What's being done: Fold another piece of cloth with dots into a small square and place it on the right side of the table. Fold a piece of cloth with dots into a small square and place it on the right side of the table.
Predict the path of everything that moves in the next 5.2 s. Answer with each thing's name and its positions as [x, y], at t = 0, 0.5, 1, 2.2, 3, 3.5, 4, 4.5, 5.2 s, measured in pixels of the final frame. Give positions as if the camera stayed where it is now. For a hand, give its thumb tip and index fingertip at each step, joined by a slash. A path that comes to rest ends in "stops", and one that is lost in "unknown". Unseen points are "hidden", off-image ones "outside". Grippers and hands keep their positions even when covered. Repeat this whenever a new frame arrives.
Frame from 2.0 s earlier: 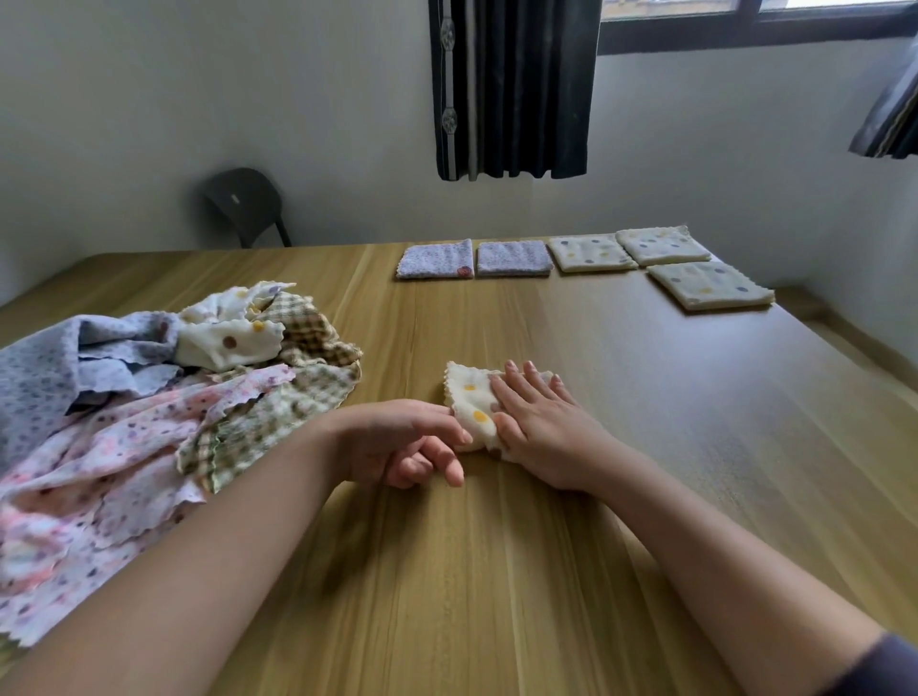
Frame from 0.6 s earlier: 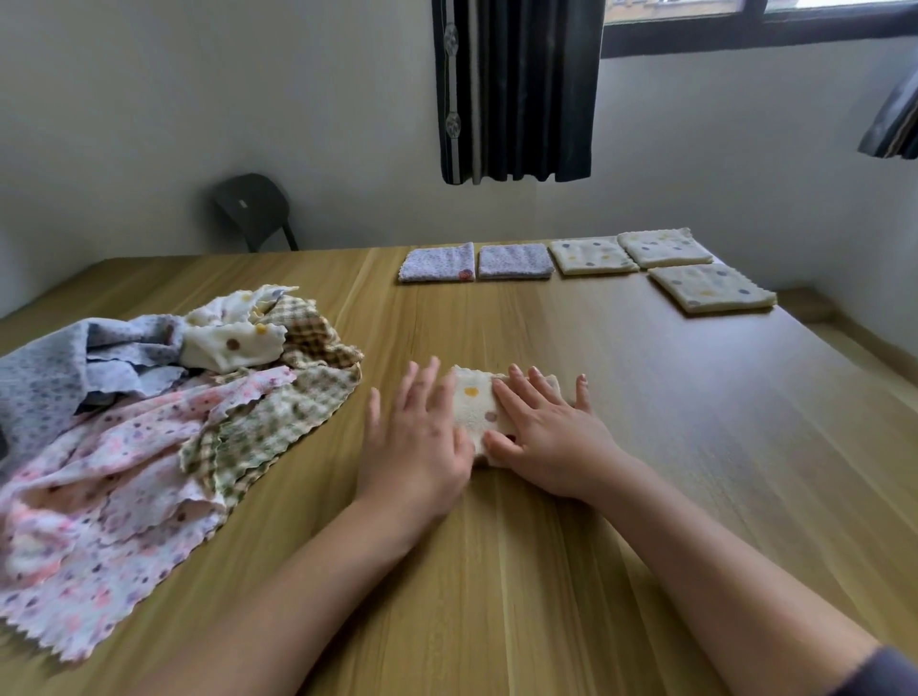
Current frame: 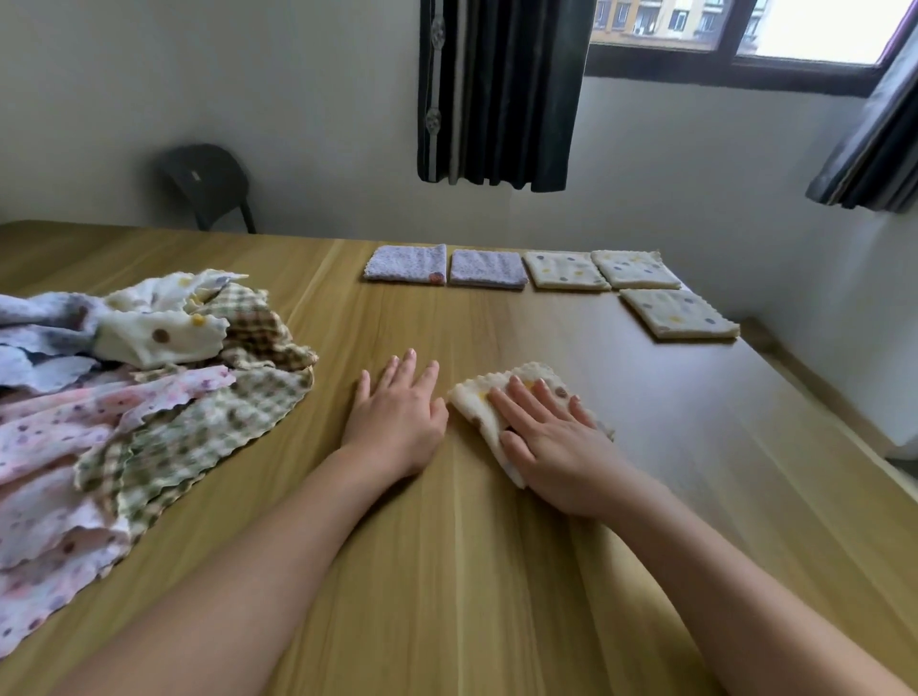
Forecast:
cream polka-dot cloth: [524, 416] [579, 322] [538, 397] [527, 398] [527, 377] [588, 313] stops
cream polka-dot cloth: [162, 321] [162, 321] [162, 321] [162, 321] [162, 321] [162, 321] [162, 321] [162, 321] [204, 241]
left hand: [440, 392]/[433, 352] [444, 393]/[433, 352] [451, 386]/[459, 372] [478, 416]/[464, 417] [431, 379]/[413, 338] [432, 380]/[415, 340] [398, 384]/[400, 364] [174, 406]/[160, 401] [191, 395]/[169, 388]
right hand: [505, 427]/[493, 381] [550, 324]/[562, 304] [533, 359]/[509, 376] [513, 400]/[487, 370] [526, 399]/[498, 360] [581, 324]/[570, 299] [522, 342]/[505, 311] [220, 334]/[211, 309] [299, 182]/[305, 206]

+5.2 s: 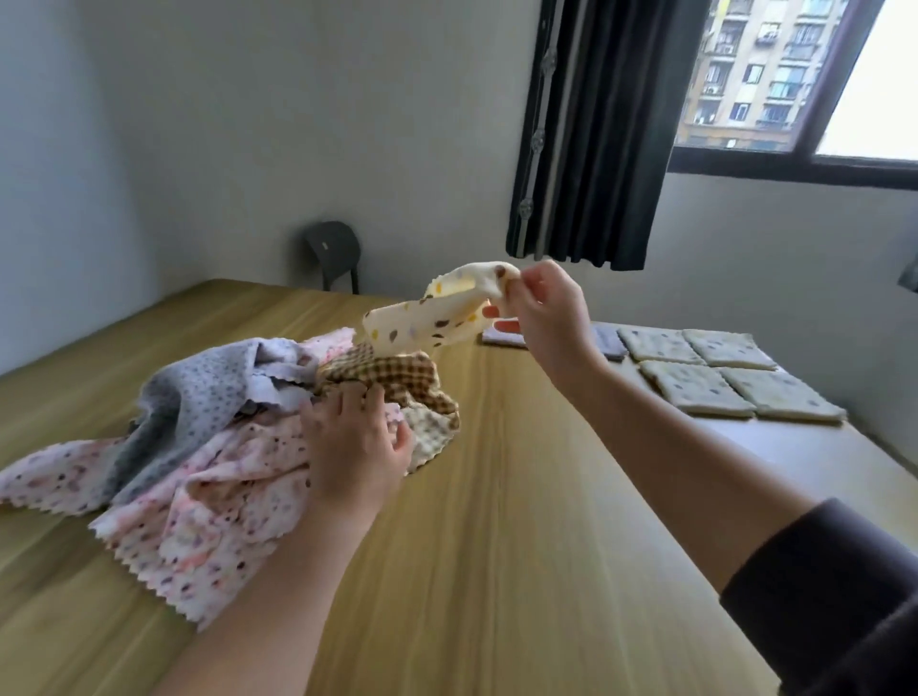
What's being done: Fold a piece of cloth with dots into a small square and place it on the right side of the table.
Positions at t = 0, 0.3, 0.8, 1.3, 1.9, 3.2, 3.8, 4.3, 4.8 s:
cream polka-dot cloth: [438, 313] [524, 450] [538, 492] [567, 467] [605, 360] [572, 447] [573, 451] [581, 509] [600, 522]
left hand: [394, 424]/[373, 417] [500, 457]/[493, 431] [536, 479]/[592, 446] [529, 414]/[536, 412] [525, 319]/[544, 314] [486, 387]/[482, 401] [532, 407]/[523, 405] [556, 429]/[526, 447] [579, 469]/[548, 473]
right hand: [509, 276]/[511, 292] [621, 469]/[620, 465] [635, 524]/[626, 516] [667, 470]/[666, 476] [730, 382]/[726, 381] [667, 418]/[665, 435] [626, 427]/[625, 391] [645, 458]/[629, 429] [647, 482]/[654, 471]

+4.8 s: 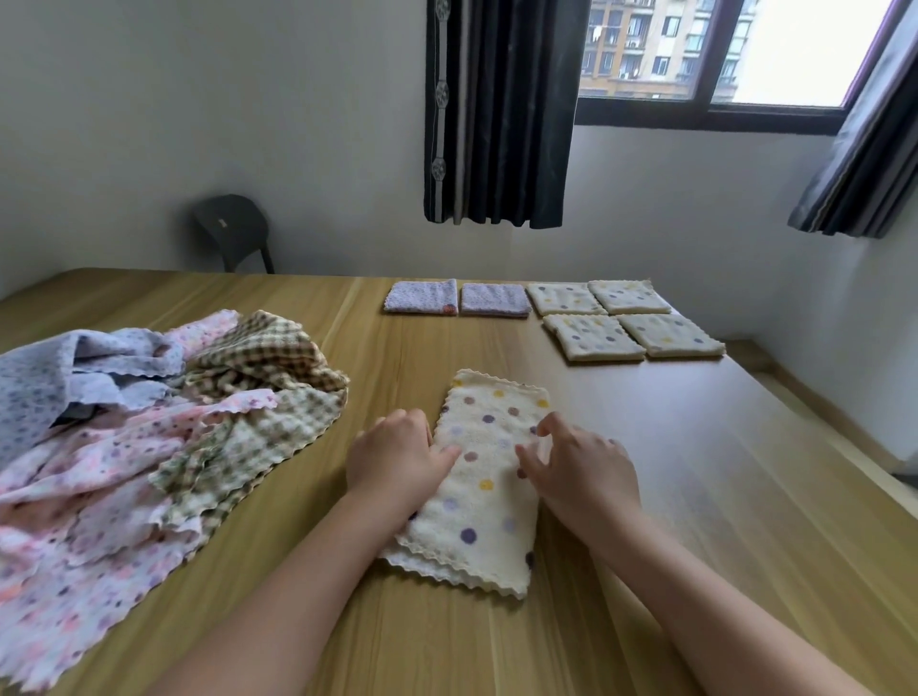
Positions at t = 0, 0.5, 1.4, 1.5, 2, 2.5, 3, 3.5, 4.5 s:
cream polka-dot cloth: [478, 481] [483, 470] [485, 484] [489, 484] [492, 475] [489, 543] [482, 512] [508, 503] [505, 486]
left hand: [456, 431]/[427, 439] [451, 411]/[442, 377] [431, 417]/[419, 396] [473, 442]/[465, 429] [531, 492]/[513, 486] [483, 435]/[459, 413] [452, 425]/[470, 417] [463, 437]/[445, 441] [458, 442]/[431, 390]
right hand: [520, 435]/[531, 423] [529, 414]/[545, 370] [539, 422]/[538, 396] [541, 427]/[531, 405] [543, 432]/[535, 415] [497, 473]/[495, 409] [495, 464]/[503, 462] [524, 436]/[521, 432] [506, 461]/[500, 412]

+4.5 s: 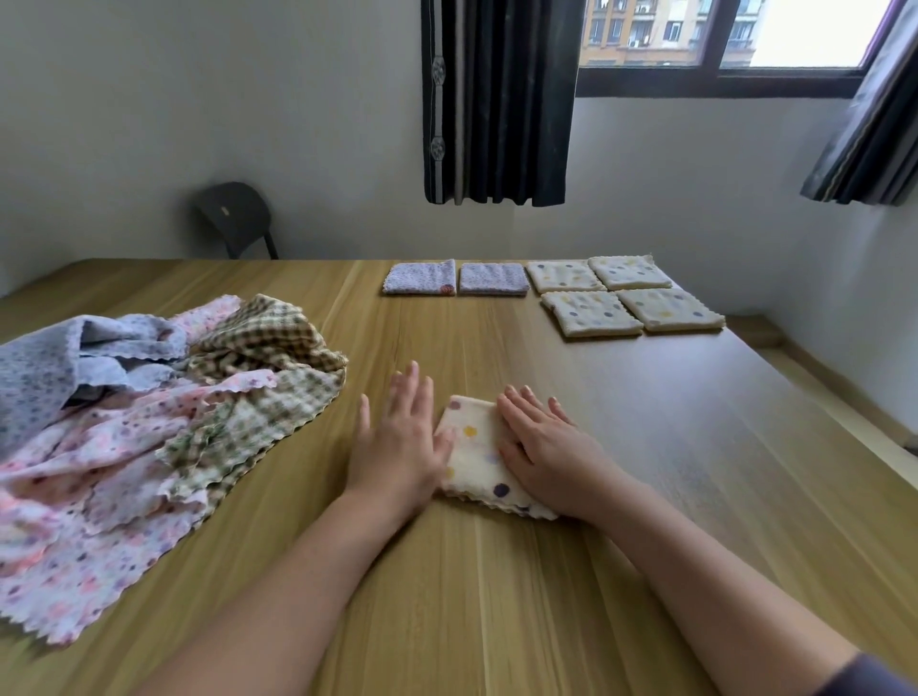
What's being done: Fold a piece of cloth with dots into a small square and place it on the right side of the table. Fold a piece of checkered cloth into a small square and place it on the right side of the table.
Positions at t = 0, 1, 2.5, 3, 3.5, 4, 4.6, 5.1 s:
cream polka-dot cloth: [495, 456] [527, 441] [512, 342] [511, 315] stops
brown checkered cloth: [298, 353] [298, 353] [298, 353] [298, 353] [298, 353] [275, 379] [340, 421] [439, 459]
left hand: [450, 416]/[424, 367] [416, 418]/[420, 395] [428, 415]/[413, 385] [426, 409]/[412, 381] [389, 405]/[390, 391] [231, 382]/[223, 384] [215, 404]/[210, 389] [376, 411]/[391, 377]
right hand: [497, 433]/[492, 387] [569, 393]/[534, 370] [499, 344]/[503, 343] [493, 317]/[503, 305] [442, 344]/[440, 322] [311, 392]/[299, 387] [471, 408]/[463, 403] [528, 427]/[511, 429]

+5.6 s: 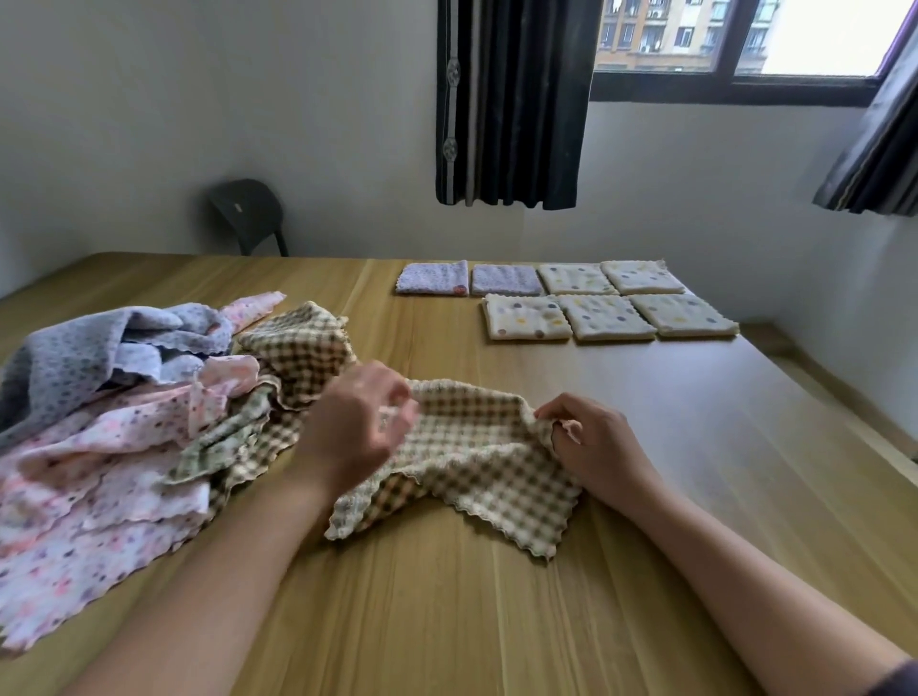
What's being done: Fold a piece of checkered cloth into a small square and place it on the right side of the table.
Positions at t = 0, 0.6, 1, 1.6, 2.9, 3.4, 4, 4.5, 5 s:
brown checkered cloth: [466, 456] [513, 445] [489, 418] [484, 406] [501, 439] [500, 440] [499, 435] [515, 466] [485, 456]
left hand: [414, 401]/[410, 399] [451, 428]/[448, 424] [458, 439]/[445, 411] [392, 437]/[430, 418] [414, 376]/[401, 386] [416, 377]/[403, 377] [472, 415]/[464, 393] [489, 467]/[517, 431] [488, 438]/[478, 390]
right hand: [558, 425]/[539, 418] [627, 391]/[602, 377] [544, 428]/[532, 421] [567, 446]/[525, 415] [595, 407]/[593, 413] [588, 408]/[585, 405] [542, 437]/[532, 398] [542, 432]/[523, 407] [539, 431]/[523, 420]

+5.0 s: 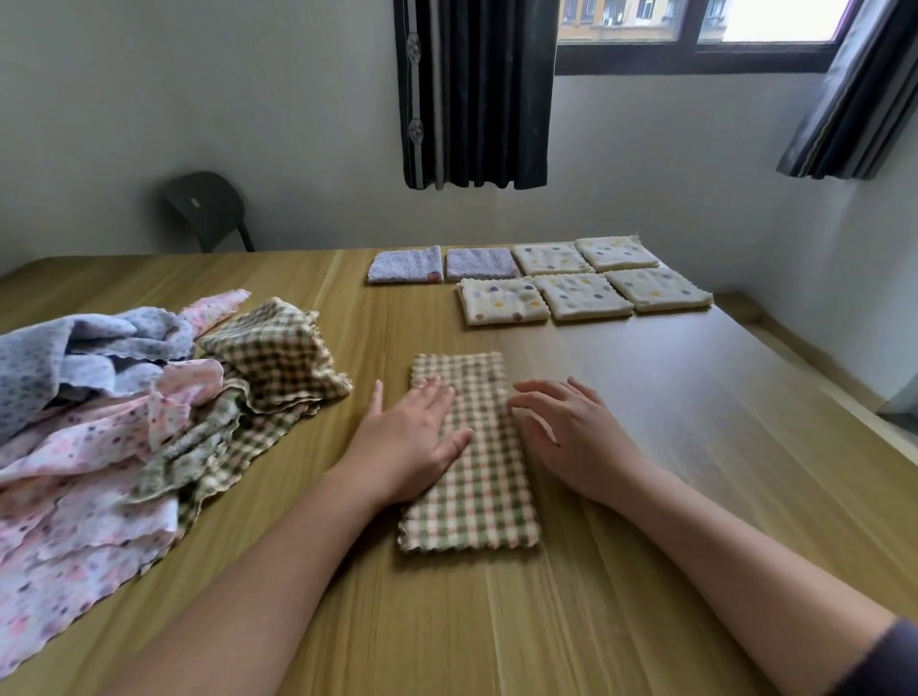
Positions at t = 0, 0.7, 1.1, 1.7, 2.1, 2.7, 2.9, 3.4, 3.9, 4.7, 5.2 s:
brown checkered cloth: [468, 445] [452, 417] [463, 413] [463, 386] [475, 448] [478, 415] [466, 394] [460, 399] [474, 402] [425, 346] [405, 307]
left hand: [471, 426]/[458, 377] [466, 455]/[456, 460] [442, 452]/[444, 435] [424, 367]/[412, 391] [433, 495]/[468, 435] [453, 418]/[458, 425] [419, 386]/[415, 409] [413, 383]/[403, 388] [459, 398]/[444, 360] [352, 368]/[339, 344] [346, 366]/[338, 345]
right hand: [522, 415]/[505, 405] [501, 470]/[475, 423] [518, 419]/[505, 426] [489, 346]/[488, 372] [523, 497]/[501, 448] [522, 410]/[515, 425] [498, 365]/[500, 387] [497, 363]/[501, 373] [494, 394]/[466, 371] [394, 367]/[393, 338] [373, 318]/[382, 298]

